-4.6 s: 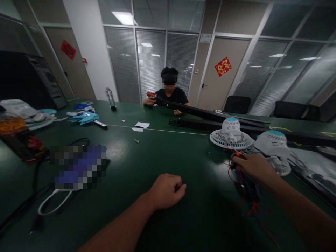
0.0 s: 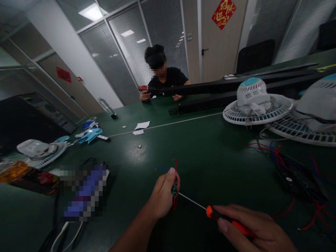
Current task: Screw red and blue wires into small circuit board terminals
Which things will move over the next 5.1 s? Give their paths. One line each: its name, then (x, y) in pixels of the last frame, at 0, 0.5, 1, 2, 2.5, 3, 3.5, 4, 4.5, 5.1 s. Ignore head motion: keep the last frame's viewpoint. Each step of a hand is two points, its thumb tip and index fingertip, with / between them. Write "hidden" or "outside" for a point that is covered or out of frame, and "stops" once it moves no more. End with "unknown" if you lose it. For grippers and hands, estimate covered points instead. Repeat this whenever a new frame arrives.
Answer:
orange and black screwdriver: hidden hidden hidden (221, 220) (221, 220) (223, 220) (222, 219) (222, 219) (223, 208) (220, 209)
small circuit board with red and blue wires: (174, 189) (176, 191) (180, 192) (180, 192) (180, 192) (181, 192) (181, 192) (180, 191) stops
left hand: (176, 168)/(183, 189) (179, 171)/(183, 192) (186, 177)/(186, 197) (184, 174)/(187, 195) (183, 175)/(186, 195) (184, 175)/(186, 196) (184, 174)/(186, 195) (184, 173)/(186, 195) (181, 171)/(185, 192) (181, 171)/(185, 192)

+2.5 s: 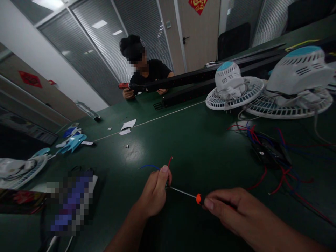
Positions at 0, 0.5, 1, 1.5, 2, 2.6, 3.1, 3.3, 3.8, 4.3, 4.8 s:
orange and black screwdriver: (205, 202) (206, 201) (206, 201) (205, 201) (206, 190) stops
right hand: (206, 200)/(219, 224) (207, 202)/(218, 226) (208, 202)/(218, 227) (213, 195)/(209, 210) (217, 176)/(210, 185) (210, 180)/(206, 185) (211, 181)/(206, 186) (211, 182)/(206, 188) (212, 184)/(207, 187) (213, 186)/(208, 186) (213, 185)/(209, 184)

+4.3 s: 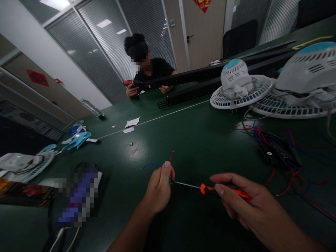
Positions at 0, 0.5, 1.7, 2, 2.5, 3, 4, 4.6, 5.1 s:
right hand: (219, 185)/(213, 185) (219, 184)/(214, 183) (220, 183)/(214, 179) (219, 185)/(213, 178) (222, 183)/(215, 177) (222, 183)/(214, 177) (219, 183)/(215, 175) (218, 185)/(215, 175) (224, 180)/(216, 171)

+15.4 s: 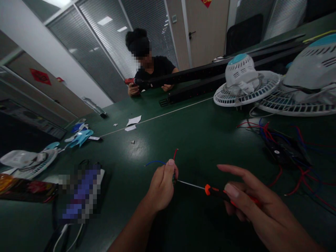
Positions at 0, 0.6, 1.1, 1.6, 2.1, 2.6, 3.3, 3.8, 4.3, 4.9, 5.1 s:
right hand: (230, 184)/(220, 172) (226, 186)/(221, 172) (226, 187)/(222, 172) (224, 187)/(221, 170) (225, 188)/(222, 169) (224, 187)/(222, 169) (223, 189)/(222, 169) (221, 196)/(222, 170) (226, 183)/(220, 170) (226, 187)/(222, 170) (225, 188)/(222, 170)

